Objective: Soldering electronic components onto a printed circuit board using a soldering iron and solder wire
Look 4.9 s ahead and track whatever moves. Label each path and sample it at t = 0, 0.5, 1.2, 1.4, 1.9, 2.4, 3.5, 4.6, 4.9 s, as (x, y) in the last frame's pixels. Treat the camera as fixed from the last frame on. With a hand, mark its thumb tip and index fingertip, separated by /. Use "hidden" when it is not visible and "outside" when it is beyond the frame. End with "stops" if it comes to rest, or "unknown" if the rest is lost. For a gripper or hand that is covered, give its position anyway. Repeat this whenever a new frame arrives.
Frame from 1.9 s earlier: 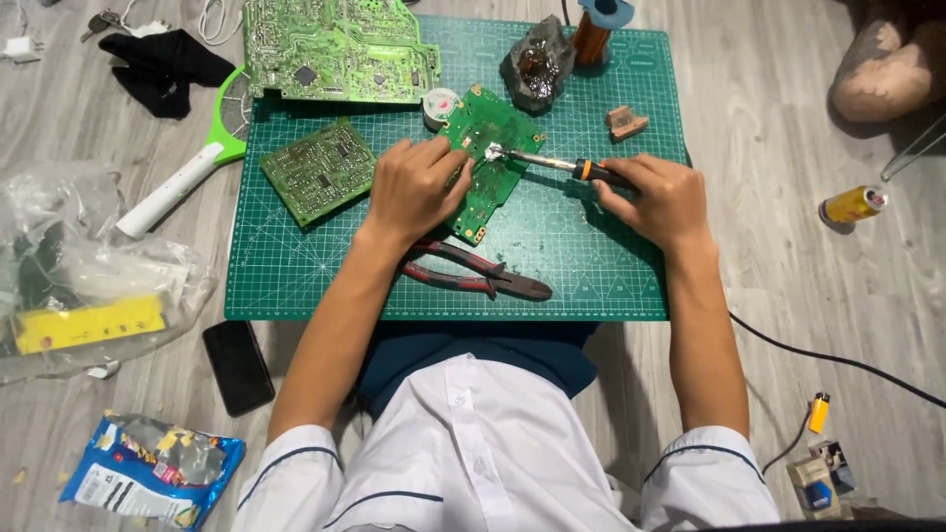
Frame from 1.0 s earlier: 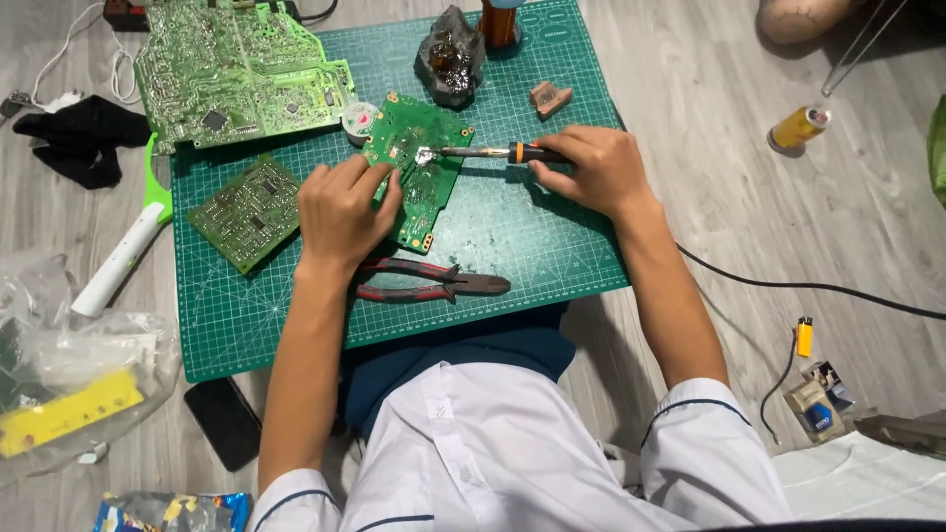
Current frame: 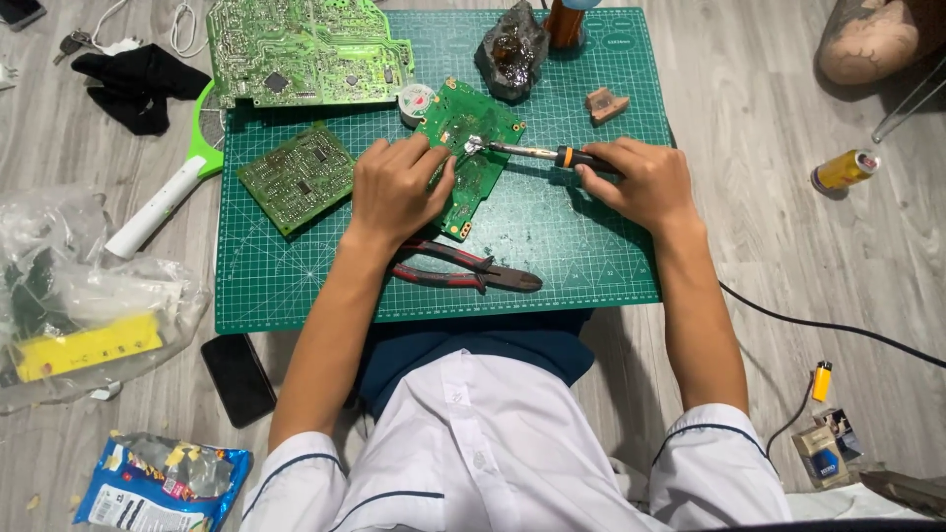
left hand: (447, 156)/(444, 155) (446, 152)/(440, 153) (443, 151)/(438, 152) (442, 151)/(437, 152) (429, 149)/(430, 157) stops

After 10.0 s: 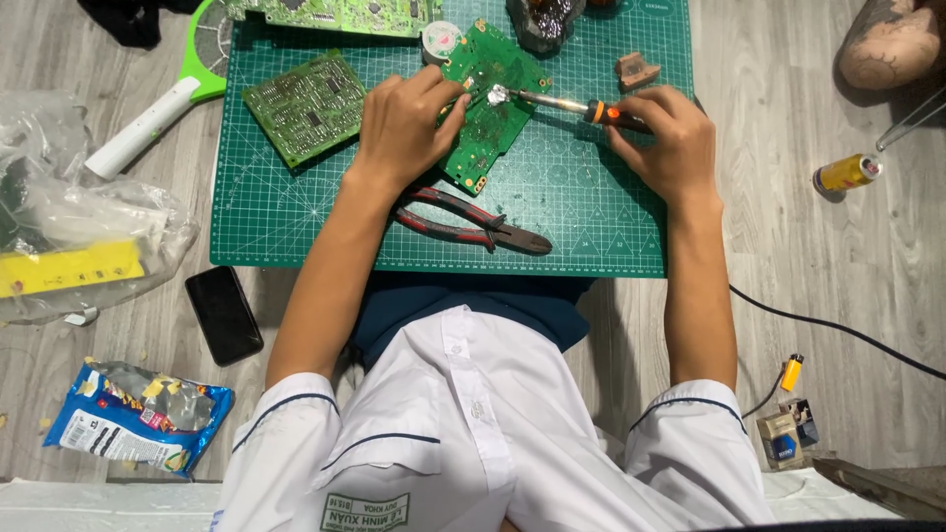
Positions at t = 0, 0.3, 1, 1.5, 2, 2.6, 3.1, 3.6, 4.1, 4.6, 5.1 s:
thin metal tweezers: (473, 99) (474, 97) (473, 96) (473, 97) (473, 98) (474, 98) (470, 103) (469, 102) (473, 100) (477, 107) (460, 75)
left hand: (458, 92)/(456, 92) (459, 92)/(455, 92) (460, 89)/(456, 91) (457, 90)/(455, 91) (458, 93)/(456, 93) (459, 94)/(457, 93) (455, 97)/(454, 97) (453, 97)/(450, 103) (459, 98)/(452, 105) (464, 107)/(456, 114) (445, 77)/(445, 75)

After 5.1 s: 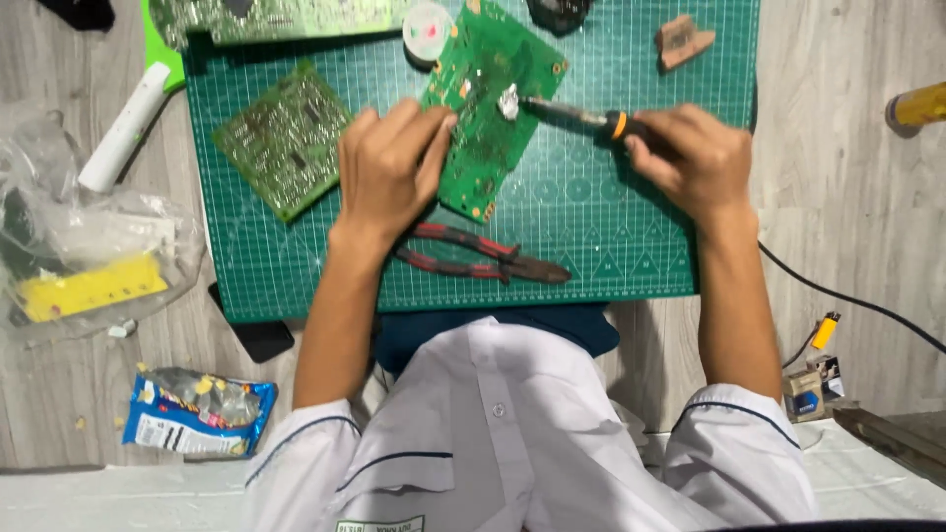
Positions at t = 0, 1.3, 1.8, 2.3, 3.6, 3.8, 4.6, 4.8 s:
soldering iron with black and orange handle: (618, 124) (651, 176) (659, 163) (634, 163) (635, 174) stops
thin metal tweezers: (463, 111) (501, 157) (504, 154) (491, 123) (504, 148) stops
left hand: (445, 115)/(446, 113) (489, 168)/(488, 157) (493, 160)/(492, 154) (478, 134)/(476, 127) (489, 142)/(492, 139) stops
right hand: (631, 134)/(641, 115) (660, 185)/(678, 168) (673, 175)/(689, 157) (654, 164)/(658, 152) (643, 179)/(653, 165) stops

